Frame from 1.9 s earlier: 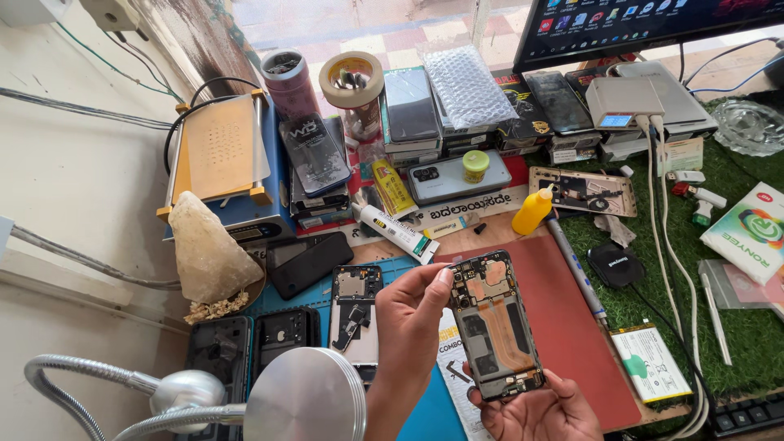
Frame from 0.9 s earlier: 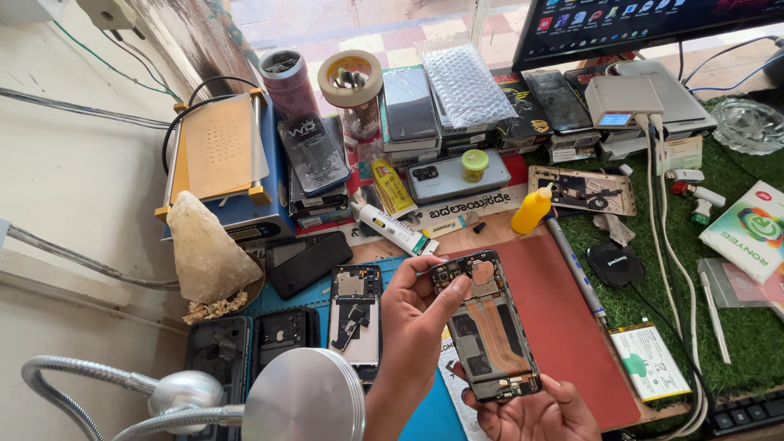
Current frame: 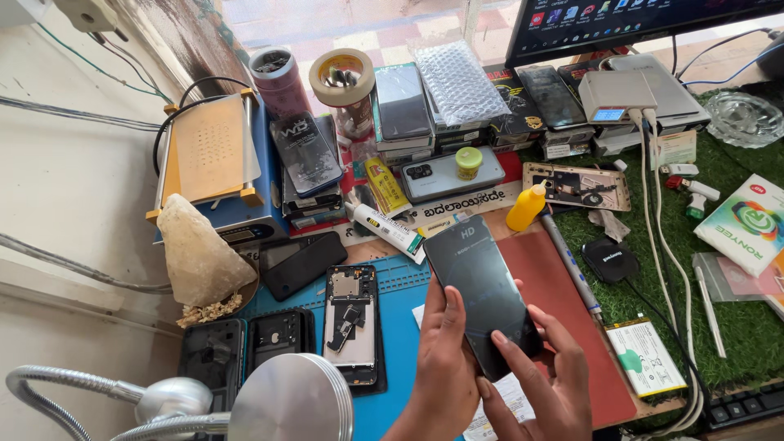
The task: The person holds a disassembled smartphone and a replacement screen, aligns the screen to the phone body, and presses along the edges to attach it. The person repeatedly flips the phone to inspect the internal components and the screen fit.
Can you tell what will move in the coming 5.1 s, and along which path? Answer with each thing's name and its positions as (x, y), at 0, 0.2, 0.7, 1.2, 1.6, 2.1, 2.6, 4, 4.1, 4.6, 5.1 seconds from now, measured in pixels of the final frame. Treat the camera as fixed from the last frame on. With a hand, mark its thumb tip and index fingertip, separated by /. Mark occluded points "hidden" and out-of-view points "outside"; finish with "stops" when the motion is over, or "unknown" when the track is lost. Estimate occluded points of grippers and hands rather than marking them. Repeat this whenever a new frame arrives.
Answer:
disassembled smartphone with screen: (483, 298) (475, 298) (486, 306) (480, 326) (478, 329) (490, 347) (492, 354) (490, 349) (490, 348) (495, 335) (494, 317)
left hand: (449, 289)/(475, 263) (466, 293)/(474, 263) (474, 313)/(473, 274) (461, 328)/(468, 288) (460, 329)/(466, 290) (471, 344)/(484, 304) (476, 351)/(488, 317) (476, 345)/(486, 311) (478, 345)/(486, 310) (484, 336)/(486, 303) (471, 319)/(482, 279)
right hand: (483, 384)/(498, 338) (508, 384)/(514, 335) (541, 368)/(538, 338) (543, 391)/(546, 362) (538, 394)/(542, 371) (534, 390)/(547, 346) (535, 390)/(540, 359) (530, 378)/(537, 355) (529, 378)/(537, 353) (523, 359)/(532, 336) (530, 321)/(517, 306)

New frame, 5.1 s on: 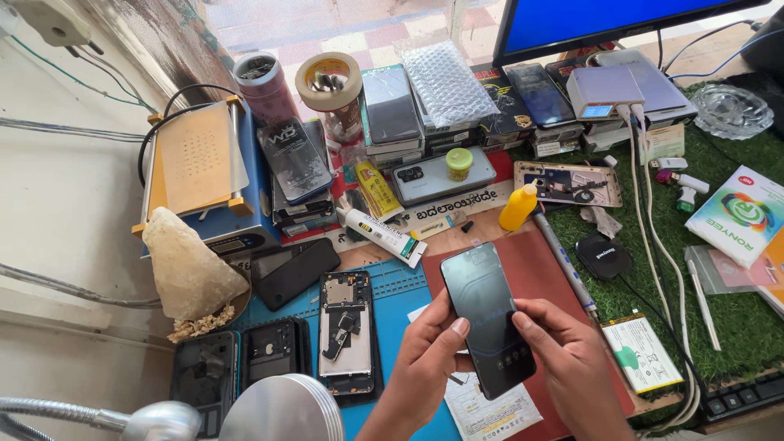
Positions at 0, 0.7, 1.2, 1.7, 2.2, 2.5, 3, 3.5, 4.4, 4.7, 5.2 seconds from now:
disassembled smartphone with screen: (488, 320) (482, 321) (483, 325) (501, 346) (504, 350) (503, 348) (507, 346) (492, 352) (490, 349) (494, 352) (496, 353)
left hand: (464, 323)/(475, 282) (455, 323)/(465, 287) (465, 320)/(470, 296) (485, 338)/(494, 312) (492, 343)/(497, 315) (493, 339)/(497, 314) (506, 341)/(502, 319) (473, 325)/(476, 311) (477, 341)/(473, 296) (487, 347)/(473, 303) (490, 350)/(480, 315)
right hand: (524, 323)/(510, 307) (523, 333)/(514, 320) (521, 335)/(515, 322) (528, 310)/(510, 294) (525, 314)/(509, 295) (526, 312)/(511, 295) (535, 324)/(530, 305) (515, 344)/(531, 299) (506, 364)/(496, 321) (519, 382)/(494, 328) (515, 382)/(492, 328)

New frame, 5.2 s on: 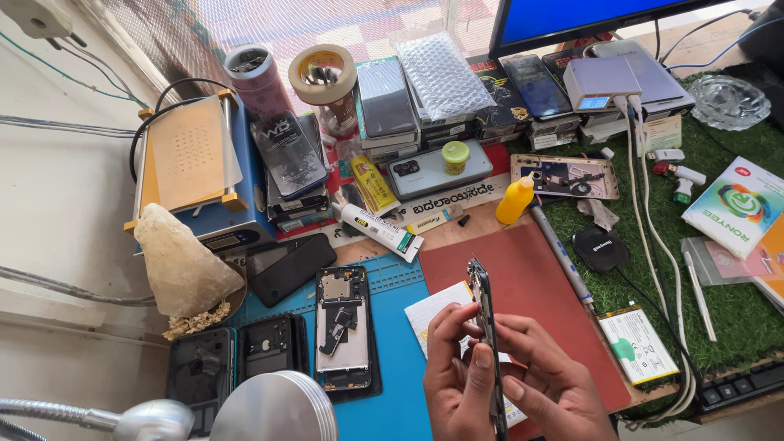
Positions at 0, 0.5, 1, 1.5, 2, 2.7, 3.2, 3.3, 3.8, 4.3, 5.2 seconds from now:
disassembled smartphone with screen: (490, 349) (491, 350) (491, 350) (488, 352) (513, 337) (520, 343) (517, 345) (517, 345) (503, 345) (494, 340) (455, 263)
left hand: (484, 347)/(474, 312) (485, 349)/(475, 311) (483, 347)/(474, 311) (475, 339)/(467, 305) (521, 375)/(493, 325) (541, 418)/(508, 341) (542, 422)/(507, 341) (540, 425)/(505, 340) (540, 423)/(497, 332) (539, 402)/(485, 333) (456, 261)/(455, 246)
right hand: (509, 379)/(487, 324) (517, 382)/(492, 326) (516, 380)/(493, 325) (511, 387)/(490, 324) (553, 363)/(514, 323) (568, 368)/(517, 323) (559, 371)/(518, 327) (557, 372)/(517, 328) (546, 375)/(512, 336) (541, 356)/(504, 334) (507, 352)/(514, 321)

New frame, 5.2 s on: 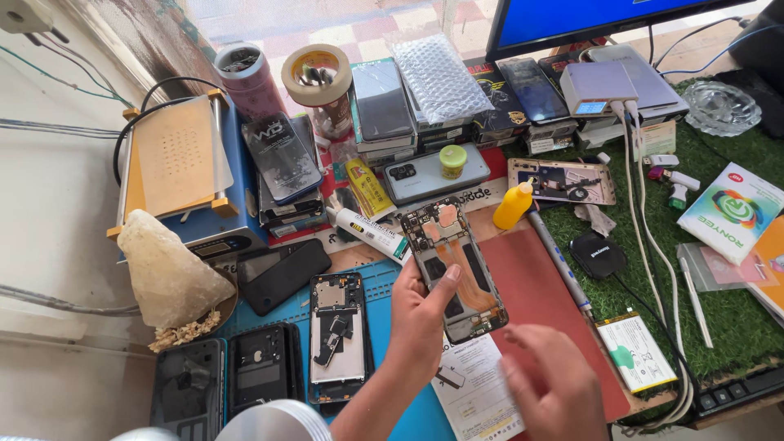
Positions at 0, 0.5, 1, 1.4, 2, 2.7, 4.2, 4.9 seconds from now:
disassembled smartphone with screen: (454, 271) (453, 279) (465, 289) (464, 294) (470, 299) (476, 301) (477, 300) (464, 294)
white printed paper packet: (475, 386) (487, 384) (506, 378) stops
left hand: (456, 269)/(453, 253) (463, 278)/(453, 257) (476, 287)/(464, 268) (468, 291)/(459, 269) (474, 299)/(460, 278) (479, 307)/(464, 285) (478, 306)/(463, 285) (466, 292)/(457, 276)
right hand: (505, 361)/(511, 328) (506, 375)/(514, 359) (529, 345)/(518, 330) (521, 350)/(514, 330) (525, 349)/(522, 332) (525, 351)/(514, 333) (523, 350)/(513, 334) (525, 343)/(514, 322)

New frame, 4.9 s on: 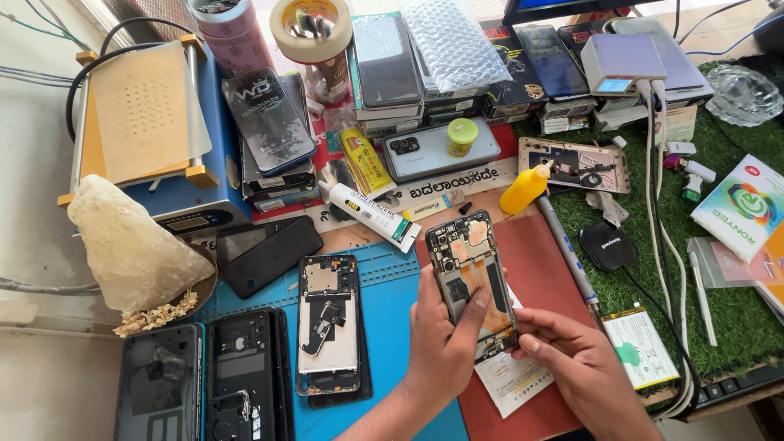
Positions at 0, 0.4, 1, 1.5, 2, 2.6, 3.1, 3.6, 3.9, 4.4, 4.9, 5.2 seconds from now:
disassembled smartphone with screen: (473, 288) (472, 287) (474, 286) (482, 288) (493, 294) stops
left hand: (484, 291)/(473, 272) (482, 290)/(469, 273) (483, 290)/(469, 273) (488, 297)/(475, 279) stops

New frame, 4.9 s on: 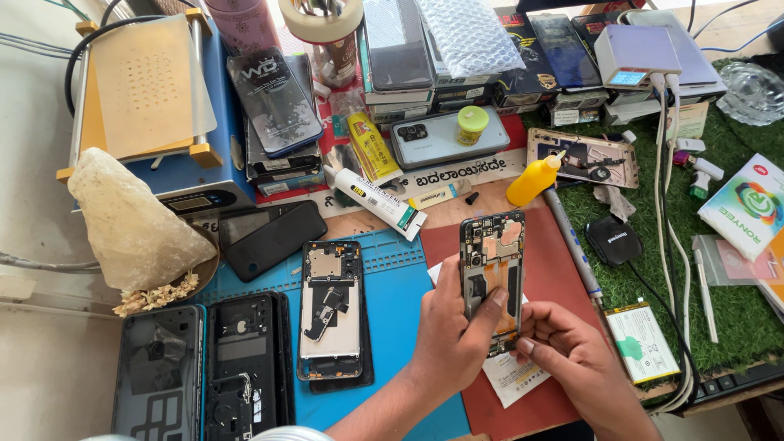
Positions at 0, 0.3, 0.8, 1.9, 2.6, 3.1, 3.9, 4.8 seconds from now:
disassembled smartphone with screen: (491, 284) (493, 284) (495, 286) (492, 283) (490, 283) (482, 281) (475, 281) (467, 281)
left hand: (499, 293)/(488, 269) (501, 293)/(490, 269) (504, 296)/(492, 270) (501, 291)/(490, 268) (498, 291)/(487, 268) (492, 285)/(480, 263) (480, 283)/(469, 253) (471, 281)/(458, 256)

